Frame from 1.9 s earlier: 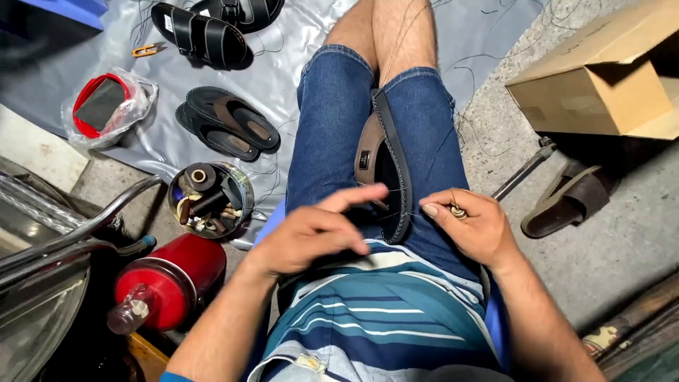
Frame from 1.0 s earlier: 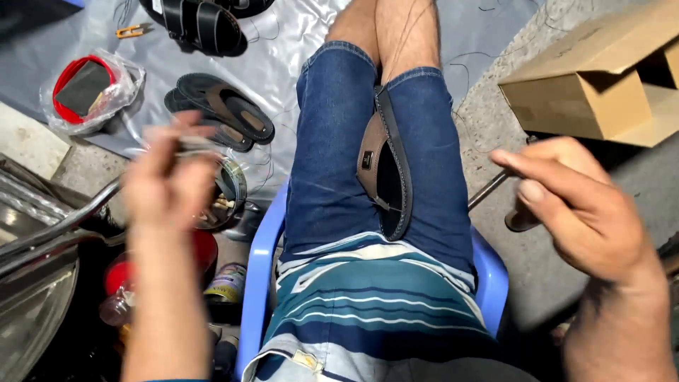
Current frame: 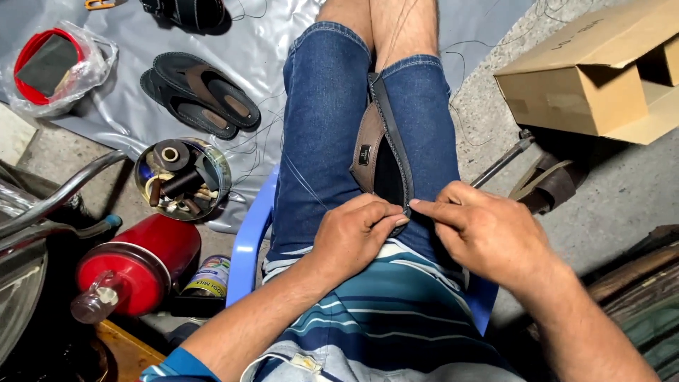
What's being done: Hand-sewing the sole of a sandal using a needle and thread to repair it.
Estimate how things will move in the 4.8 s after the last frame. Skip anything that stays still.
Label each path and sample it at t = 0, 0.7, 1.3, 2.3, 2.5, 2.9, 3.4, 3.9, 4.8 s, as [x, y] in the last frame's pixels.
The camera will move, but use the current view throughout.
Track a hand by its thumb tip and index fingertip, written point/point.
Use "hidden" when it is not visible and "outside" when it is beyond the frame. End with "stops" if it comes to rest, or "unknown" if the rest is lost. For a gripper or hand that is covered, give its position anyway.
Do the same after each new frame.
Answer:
brown-strapped black flip-flop: [383, 155] [385, 157] [385, 170] stops
wooden-handled sewing awl: [424, 210] [409, 229] hidden [460, 233] [444, 241] [592, 217] [449, 225] [452, 249] [413, 223]
thin sewing thread: [306, 186] [302, 189] [303, 196] [316, 201] [384, 231] [422, 218] [418, 228] [413, 247] [306, 206]
left hand: [403, 221]/[401, 211] [402, 239]/[399, 240] [402, 246]/[412, 237] [384, 248]/[398, 202] [363, 255]/[383, 201] [369, 232]/[381, 215] [380, 291]/[401, 292] [409, 263]/[421, 225] [404, 233]/[405, 229]
right hand: [439, 224]/[413, 204] [418, 250]/[410, 233] [422, 236]/[414, 231] [436, 236]/[429, 229] [427, 243]/[415, 244] [640, 169]/[646, 185] [421, 221]/[417, 217] [422, 252]/[418, 249] [432, 245]/[412, 225]

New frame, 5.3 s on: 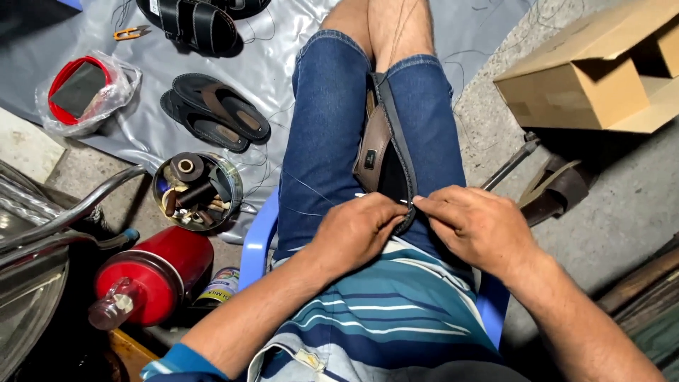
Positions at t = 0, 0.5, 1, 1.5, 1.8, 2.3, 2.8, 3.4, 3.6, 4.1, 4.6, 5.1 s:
wooden-handled sewing awl: [412, 203] [414, 201] [469, 213] [419, 220] [646, 179] [455, 202] [460, 209] [443, 209] [444, 207] [429, 204] [418, 196] [442, 193]
thin sewing thread: [312, 191] [397, 205] [419, 205] [385, 208] [426, 199] [421, 199] [419, 213] [338, 194] [315, 192] [317, 197] [310, 187] [312, 191]
left hand: [404, 218]/[407, 214] [389, 205]/[398, 179] [402, 202]/[420, 180] [386, 219]/[392, 176] [378, 209]/[383, 199] [379, 257]/[396, 246] [402, 220]/[405, 182] [240, 182]/[245, 160] [407, 219]/[407, 201] [417, 210]/[416, 205] [388, 219]/[392, 215] [404, 199]/[423, 178]
right hand: [430, 215]/[416, 205] [429, 214]/[417, 204] [441, 221]/[432, 198] [403, 216]/[392, 203] [663, 140]/[662, 149] [426, 204]/[422, 199] [430, 215]/[426, 212] [448, 211]/[419, 198] [451, 208]/[420, 196] [440, 207]/[422, 194] [436, 207]/[421, 201] [457, 211]/[440, 193]

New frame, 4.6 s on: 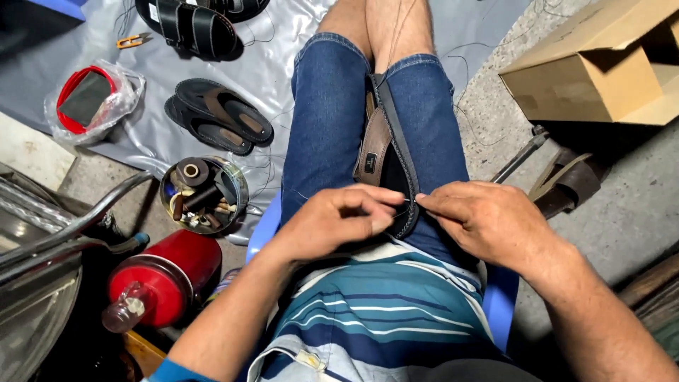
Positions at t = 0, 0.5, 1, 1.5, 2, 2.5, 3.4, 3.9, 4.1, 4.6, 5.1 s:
wooden-handled sewing awl: [416, 202] [440, 198] [466, 194] [419, 207] [462, 203] [454, 205] [445, 202] [429, 202] [436, 203] [423, 197] [445, 207]
thin sewing thread: [306, 197] [309, 199] [409, 203] [388, 208] [404, 203] [417, 203] [319, 175] [322, 182] [318, 177] [311, 175] [317, 171]
left hand: [384, 227]/[389, 223] [402, 205]/[421, 183] [393, 220]/[402, 179] [380, 206]/[384, 177] [379, 228]/[389, 223] [394, 212]/[402, 189] [403, 219]/[403, 200] [414, 209]/[412, 202] [415, 210]/[415, 202] [382, 223]/[385, 224] [402, 196]/[426, 178]
right hand: [435, 212]/[420, 206] [456, 217]/[438, 198] [438, 205]/[435, 199] [410, 208]/[405, 198] [447, 193]/[447, 165] [426, 206]/[422, 202] [449, 203]/[419, 192] [448, 212]/[420, 190] [444, 205]/[420, 192] [437, 203]/[419, 192] [468, 210]/[438, 186]

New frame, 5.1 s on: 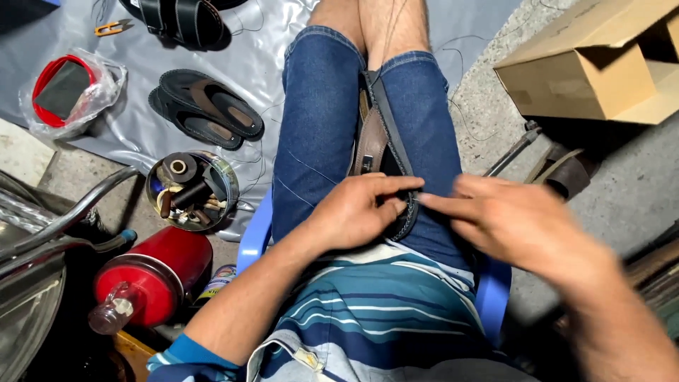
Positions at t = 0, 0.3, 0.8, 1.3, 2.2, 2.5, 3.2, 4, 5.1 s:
wooden-handled sewing awl: [440, 212] [476, 199] [453, 211] [626, 176] [458, 213] [495, 205] [449, 201] [427, 199] [510, 199]
thin sewing thread: [310, 175] [313, 182] [386, 211] [417, 196] [413, 213] [329, 185] [306, 184] [310, 189] [439, 182]
left hand: [397, 202]/[422, 183] [393, 209]/[409, 178] [374, 234]/[380, 182] [376, 216]/[383, 204] [407, 240]/[411, 194] [185, 163]/[197, 182] [407, 217]/[398, 205] [408, 209]/[408, 203] [405, 189]/[421, 171]
right hand: [464, 216]/[434, 191] [439, 206]/[436, 200] [424, 214]/[410, 213] [664, 131]/[667, 115] [430, 221]/[431, 225] [469, 207]/[445, 185] [448, 202]/[413, 193] [428, 201]/[417, 194] [501, 207]/[463, 178]

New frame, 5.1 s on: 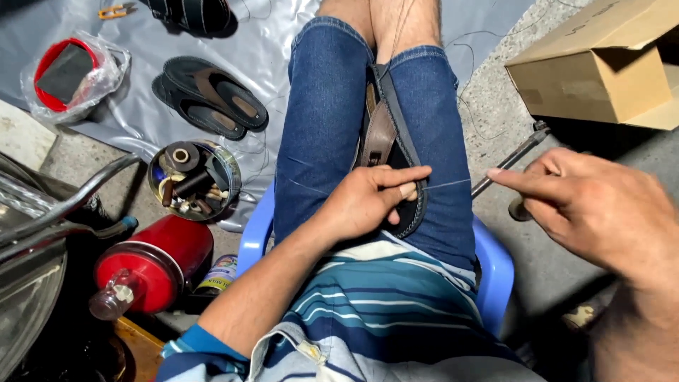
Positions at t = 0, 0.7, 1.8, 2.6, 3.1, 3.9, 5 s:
brown-strapped black flip-flop: [389, 149] [388, 155] [390, 167] [397, 189] [399, 163] [395, 175] [393, 170]
wooden-handled sewing awl: [520, 204] [426, 231] [467, 214] [458, 276] [456, 243] [474, 248] [443, 234]
thin sewing thread: [448, 184] [310, 182] [415, 214] [305, 231] [304, 215] [340, 213] [304, 230]
left hand: [412, 189]/[429, 172] [383, 237]/[387, 182] [401, 223]/[402, 198] [403, 294]/[404, 234] [408, 267]/[404, 203] [207, 233]/[205, 232] [411, 245]/[410, 234]
right hand: [510, 211]/[472, 181] [406, 228]/[394, 218] [426, 219]/[425, 213] [421, 268]/[424, 258] [426, 237]/[430, 229] [477, 253]/[440, 225] [456, 245]/[426, 222]

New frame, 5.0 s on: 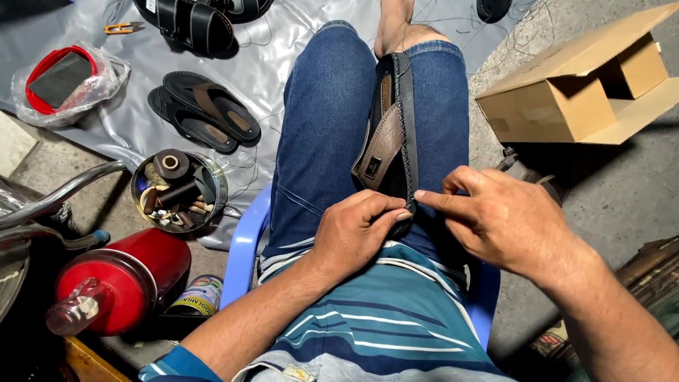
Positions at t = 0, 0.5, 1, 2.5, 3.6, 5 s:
wooden-handled sewing awl: [435, 207] [416, 206] [423, 209] [656, 177] [464, 189] [424, 200]
thin sewing thread: [302, 202] [302, 202] [301, 195] [433, 199] [415, 192] [306, 201]
left hand: [406, 214]/[404, 206] [410, 214]/[409, 209] [403, 215]/[414, 207] [369, 213]/[375, 198] [393, 192]/[403, 176] [411, 208]/[408, 201]
right hand: [447, 217]/[419, 197] [432, 215]/[420, 198] [436, 220]/[413, 197] [636, 184]/[628, 171] [429, 193]/[433, 190] [441, 214]/[422, 188]

